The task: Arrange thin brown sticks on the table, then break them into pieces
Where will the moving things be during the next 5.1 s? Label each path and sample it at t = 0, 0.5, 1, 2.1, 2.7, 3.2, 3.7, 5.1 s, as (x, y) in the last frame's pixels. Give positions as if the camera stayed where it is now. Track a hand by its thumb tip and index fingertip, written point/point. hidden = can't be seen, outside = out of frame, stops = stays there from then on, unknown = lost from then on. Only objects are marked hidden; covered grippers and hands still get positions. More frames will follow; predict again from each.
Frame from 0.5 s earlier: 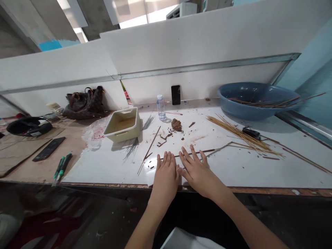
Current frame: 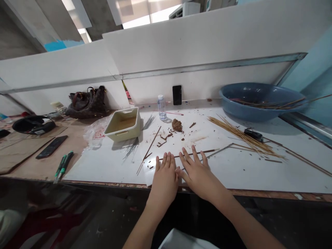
left hand: (174, 169)/(174, 156) (183, 180)/(181, 164) (182, 172)/(181, 158) (175, 169)/(174, 156) (173, 161)/(170, 151) (171, 164)/(169, 153) (186, 175)/(185, 157) (184, 161)/(180, 150)
right hand: (176, 170)/(178, 154) (187, 174)/(186, 154) (185, 171)/(186, 152) (184, 169)/(188, 153) (182, 161)/(187, 147) (183, 163)/(189, 149) (189, 175)/(189, 154) (186, 161)/(185, 149)

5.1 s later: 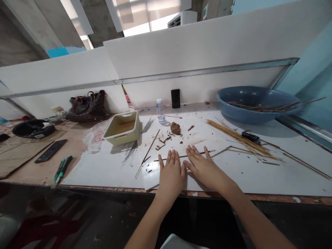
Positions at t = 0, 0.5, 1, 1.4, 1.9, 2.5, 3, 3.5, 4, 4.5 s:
left hand: (182, 165)/(179, 154) (182, 164)/(179, 152) (182, 165)/(178, 154) (179, 165)/(176, 154) (179, 164)/(175, 153) (178, 166)/(173, 155) (175, 164)/(171, 154) (173, 164)/(169, 154) (171, 166)/(168, 156) (171, 169)/(166, 159)
right hand: (185, 164)/(183, 152) (184, 164)/(185, 151) (187, 168)/(186, 154) (187, 168)/(189, 153) (187, 166)/(188, 152) (188, 166)/(189, 151) (188, 164)/(189, 151) (188, 165)/(190, 151) (189, 167)/(190, 152) (190, 170)/(191, 155)

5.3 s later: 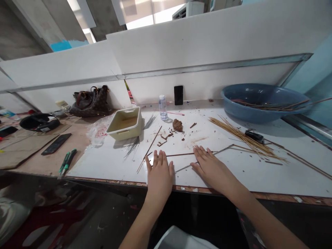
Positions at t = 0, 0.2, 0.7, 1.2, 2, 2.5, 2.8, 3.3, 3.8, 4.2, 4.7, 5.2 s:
left hand: (170, 163)/(166, 153) (171, 173)/(165, 160) (184, 176)/(184, 157) (181, 172)/(181, 157) (179, 161)/(176, 150) (177, 163)/(173, 151) (175, 171)/(173, 157) (174, 170)/(170, 156) (172, 170)/(168, 156) (170, 162)/(166, 151) (169, 162)/(165, 151) (166, 159)/(164, 150)
right hand: (191, 164)/(193, 149) (193, 175)/(194, 155) (182, 171)/(183, 155) (185, 173)/(184, 156) (184, 161)/(184, 149) (182, 162)/(186, 148) (185, 173)/(188, 156) (185, 172)/(189, 155) (185, 172)/(189, 155) (184, 163)/(188, 149) (184, 164)/(188, 149) (184, 160)/(189, 147)

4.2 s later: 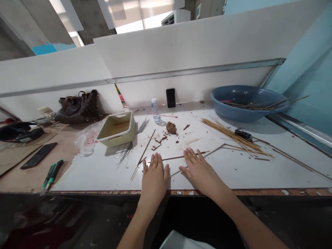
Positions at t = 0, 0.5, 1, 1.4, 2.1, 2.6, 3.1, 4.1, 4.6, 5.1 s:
left hand: (165, 167)/(161, 156) (164, 168)/(160, 156) (161, 165)/(159, 155) (159, 169)/(159, 157) (179, 175)/(180, 157) (175, 168)/(173, 155) (173, 168)/(170, 155) (175, 164)/(167, 153) (174, 162)/(166, 152) (172, 162)/(165, 152)
right hand: (179, 168)/(183, 152) (179, 168)/(183, 153) (179, 164)/(184, 150) (181, 170)/(185, 153) (173, 174)/(175, 156) (174, 168)/(176, 153) (175, 169)/(178, 153) (178, 165)/(180, 151) (178, 164)/(181, 150) (181, 163)/(183, 150)

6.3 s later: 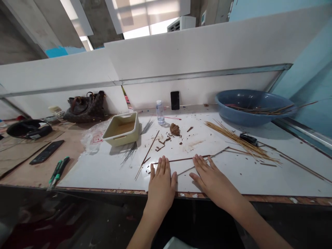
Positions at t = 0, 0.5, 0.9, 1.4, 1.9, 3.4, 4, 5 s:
thin brown paste-coated stick: (182, 160) (182, 160) (183, 155) (184, 155) (183, 153) (185, 152) (187, 152) (192, 155)
left hand: (173, 171)/(169, 158) (176, 170)/(170, 157) (185, 161)/(177, 151) (184, 164)/(177, 154) (182, 162)/(176, 152) (179, 161)/(174, 151) (183, 165)/(179, 154) (180, 145)/(182, 145)
right hand: (190, 174)/(190, 158) (190, 177)/(193, 158) (187, 163)/(192, 149) (191, 168)/(194, 151) (190, 162)/(194, 149) (195, 164)/(196, 148) (201, 165)/(201, 149) (215, 150)/(217, 154)

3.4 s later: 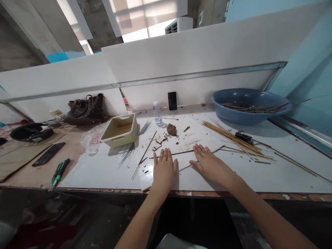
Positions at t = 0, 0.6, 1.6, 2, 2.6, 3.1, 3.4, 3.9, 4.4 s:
thin brown paste-coated stick: (181, 152) (183, 152) (188, 155) (187, 144) (180, 143) stops
left hand: (175, 161)/(170, 151) (179, 165)/(175, 154) (175, 146)/(177, 145) (179, 146)/(181, 144) (180, 153)/(177, 142) (180, 153)/(180, 142) stops
right hand: (191, 164)/(192, 148) (196, 165)/(197, 149) (211, 150)/(212, 154) (206, 138)/(207, 143) (186, 150)/(183, 137) (190, 152)/(185, 139) (190, 150)/(186, 141) (191, 149)/(188, 142) (192, 146)/(189, 141)

